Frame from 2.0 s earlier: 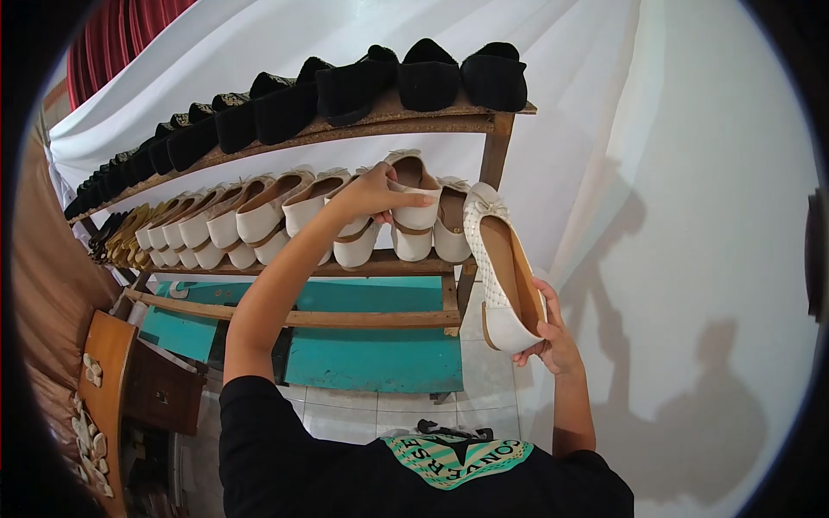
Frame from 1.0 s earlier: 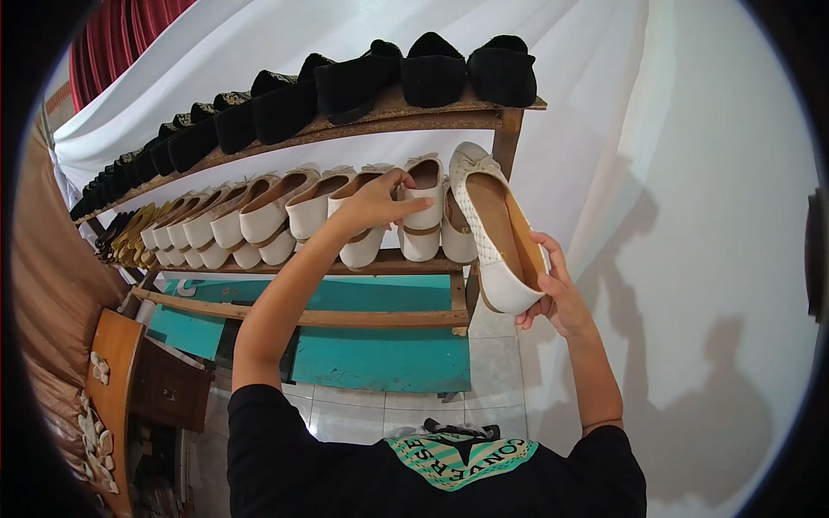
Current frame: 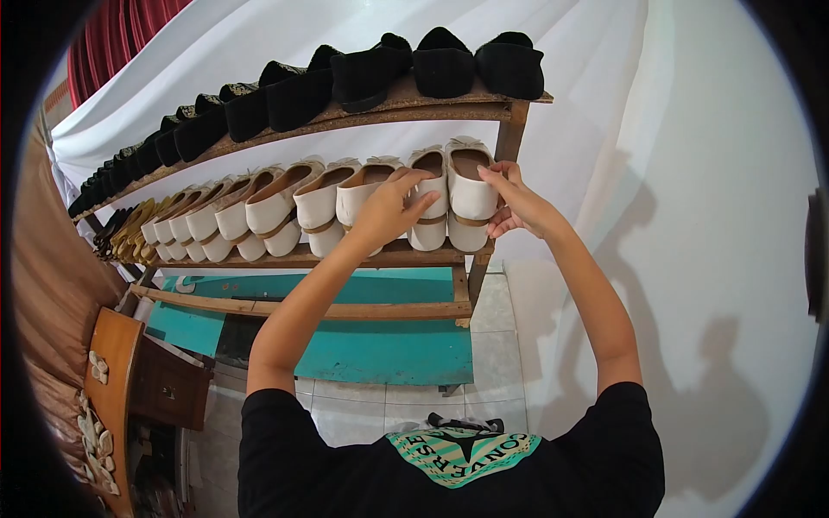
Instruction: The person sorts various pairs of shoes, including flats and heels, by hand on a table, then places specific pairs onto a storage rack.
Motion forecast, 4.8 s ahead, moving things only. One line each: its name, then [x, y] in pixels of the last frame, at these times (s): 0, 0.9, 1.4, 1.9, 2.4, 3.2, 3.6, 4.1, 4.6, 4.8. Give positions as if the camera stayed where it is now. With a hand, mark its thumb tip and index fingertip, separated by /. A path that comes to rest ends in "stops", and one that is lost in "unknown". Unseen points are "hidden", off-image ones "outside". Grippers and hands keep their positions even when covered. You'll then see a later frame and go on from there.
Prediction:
left hand: [436, 196]/[429, 177] [435, 198]/[428, 177] [467, 262]/[478, 217] [466, 253]/[487, 216] [469, 273]/[467, 236] [290, 423]/[252, 416] outside outside unknown
right hand: [481, 169]/[495, 172] [477, 164]/[493, 177] [498, 191]/[498, 160] [496, 198]/[489, 176] [500, 239]/[504, 211] [314, 396]/[298, 386] [221, 495]/[205, 492] outside [154, 517]/[147, 517] [139, 504]/[133, 503]

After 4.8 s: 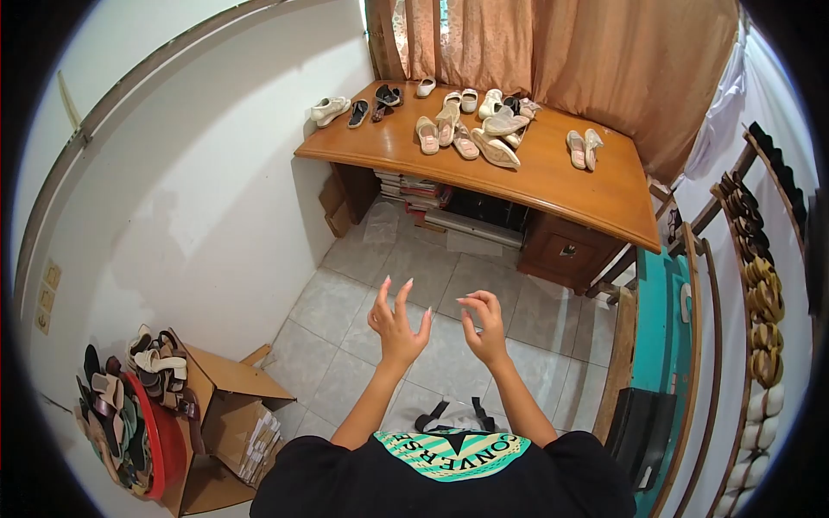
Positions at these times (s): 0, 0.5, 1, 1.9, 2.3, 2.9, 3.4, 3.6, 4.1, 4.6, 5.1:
white ballet flat with bow: [452, 104] [452, 104] [452, 104] [452, 104] [452, 104] [452, 104] [452, 102] [451, 103] [445, 100] [437, 86] [442, 91]
left hand: [428, 314]/[410, 283] [428, 215]/[419, 193] [421, 147]/[414, 132] [446, 116]/[443, 108] [445, 115]/[444, 106] [445, 106]/[439, 101] [450, 107]/[441, 116] [449, 111]/[442, 117] [438, 103]/[440, 109] [431, 99]/[432, 101] [432, 108]/[432, 107]
right hand: [465, 315]/[464, 302] [461, 220]/[463, 206] [439, 151]/[442, 143] [464, 108]/[473, 110] [467, 101]/[473, 110] [470, 101]/[468, 106] [470, 111]/[471, 115] [466, 114]/[467, 118] [462, 118]/[462, 121] [461, 114]/[462, 117] [453, 117]/[457, 119]

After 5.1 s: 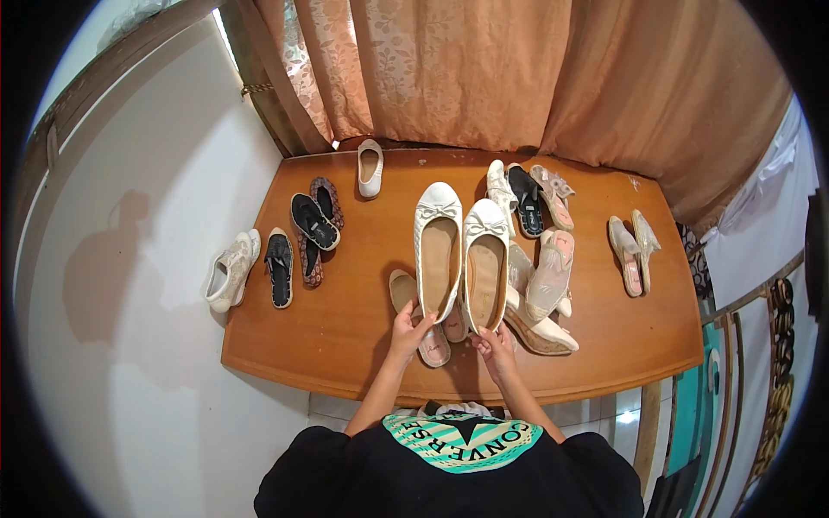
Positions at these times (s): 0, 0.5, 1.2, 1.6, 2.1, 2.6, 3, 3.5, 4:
white ballet flat with bow: [486, 265] [534, 281] [657, 341] [699, 389] [720, 405] [733, 383] [739, 373] stops
white ballet flat with bow: [438, 251] [490, 268] [627, 314] [685, 364] [716, 371] [740, 338] [743, 329] stops
left hand: [434, 314]/[427, 294] [472, 331]/[465, 301] [595, 367]/[589, 338] [651, 400]/[652, 378] [692, 384]/[691, 378] [726, 339]/[723, 341] [734, 326]/[729, 331] [741, 321]/[733, 323] [738, 319]/[730, 323]
right hand: [483, 330]/[484, 318] [511, 341]/[516, 331] [617, 383]/[618, 375] [660, 420]/[660, 415] [688, 426]/[685, 423] [710, 408]/[704, 408] [716, 396]/[711, 395] [721, 395]/[717, 393] [722, 394]/[718, 392]

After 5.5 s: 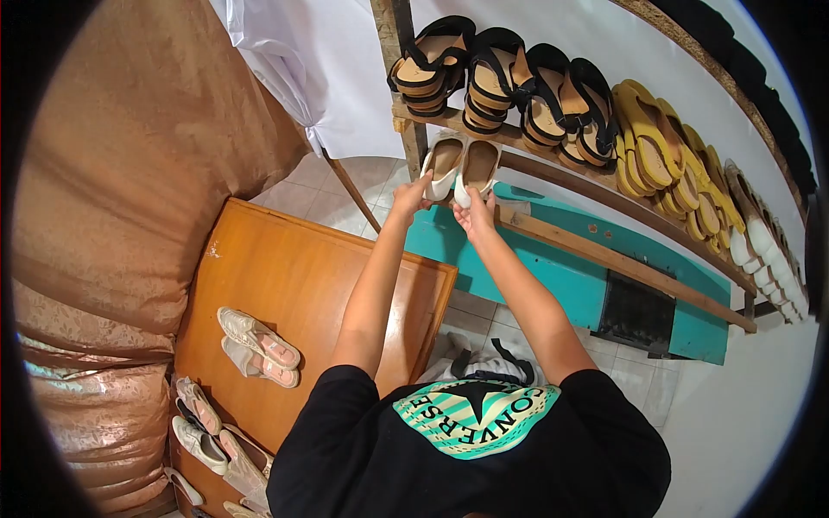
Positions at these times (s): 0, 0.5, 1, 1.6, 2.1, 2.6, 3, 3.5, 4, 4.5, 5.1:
left hand: [429, 171]/[431, 187] [429, 171]/[431, 187] [428, 169]/[433, 189] [435, 174]/[428, 188] [446, 183]/[446, 171] [432, 214]/[423, 192] [337, 315]/[317, 307] [320, 463]/[302, 466] outside unknown
right hand: [467, 186]/[484, 188] [465, 184]/[488, 189] [465, 186]/[487, 191] [473, 190]/[491, 193] [469, 191]/[487, 181] [470, 223]/[481, 196] [372, 285]/[360, 261] [332, 435]/[308, 427] outside outside outside

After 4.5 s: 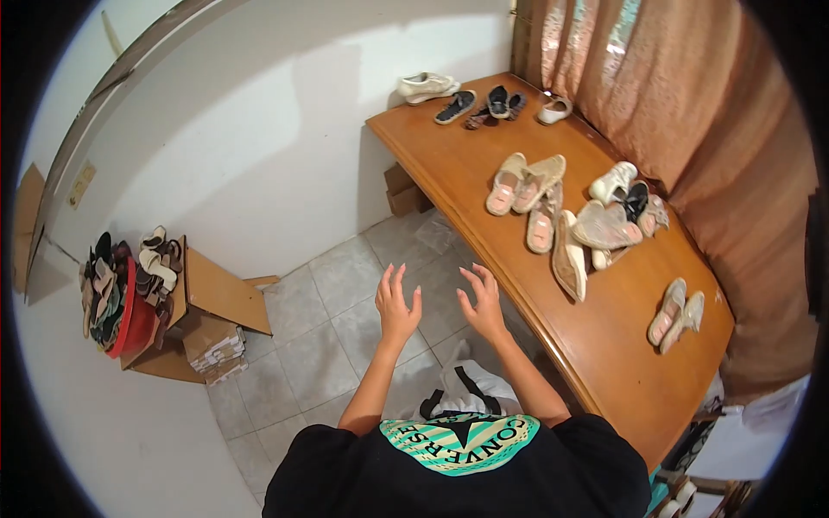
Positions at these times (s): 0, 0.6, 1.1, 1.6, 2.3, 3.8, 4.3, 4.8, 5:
cream lace-up sneaker: [427, 88] [427, 88] [427, 88] [428, 85] [440, 102] [447, 122] [450, 111] [442, 111] [442, 111]
white ballet flat with bow: hidden hidden hidden [412, 28] [412, 28] [421, 62] [413, 38] [429, 41] [449, 43]
right hand: [461, 293]/[465, 272] [431, 174]/[433, 161] [423, 131]/[424, 120] [418, 112]/[421, 104] [434, 101]/[446, 109] [436, 121]/[452, 116] [437, 93]/[444, 96] [455, 101]/[458, 102] [474, 105]/[474, 105]

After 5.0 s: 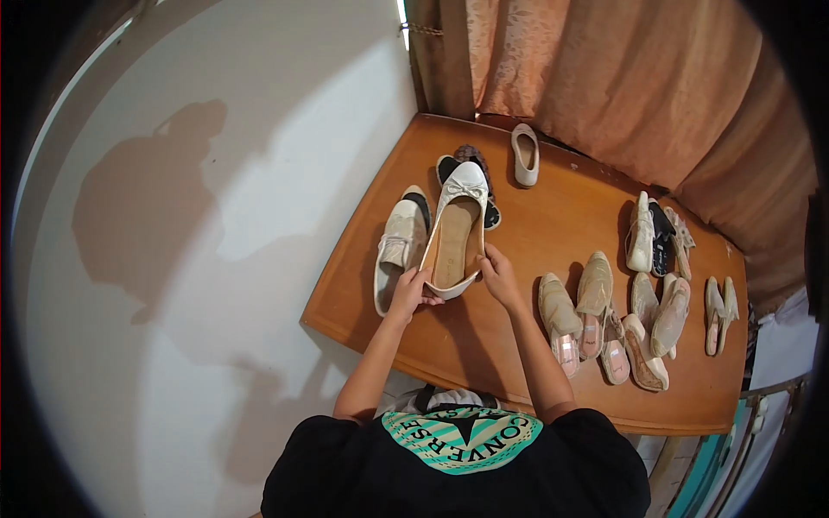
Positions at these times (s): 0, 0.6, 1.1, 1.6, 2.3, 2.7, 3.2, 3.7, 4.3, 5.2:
white ballet flat with bow: [456, 231] [531, 155] [522, 153] [497, 236] [469, 317] [460, 324] [460, 327] [471, 318] [625, 389] [716, 509]
white ballet flat with bow: [525, 154] [525, 154] [522, 161] [518, 254] [493, 319] [493, 319] [496, 320] [509, 322] [586, 356] [672, 487]
left hand: [428, 267]/[435, 271] [483, 213]/[482, 220] [478, 224]/[479, 230] [461, 297]/[458, 292] [444, 351]/[439, 345] [443, 350]/[436, 348] [445, 352]/[437, 350] [452, 357]/[446, 348] [527, 388]/[524, 374] [642, 484]/[645, 473]
right hand: [477, 256]/[473, 253] [531, 193]/[531, 178] [526, 193]/[525, 178] [520, 289]/[519, 281] [499, 349]/[514, 335] [502, 343]/[513, 339] [509, 346]/[513, 339] [521, 350]/[526, 338] [591, 391]/[600, 378] [658, 509]/[665, 505]

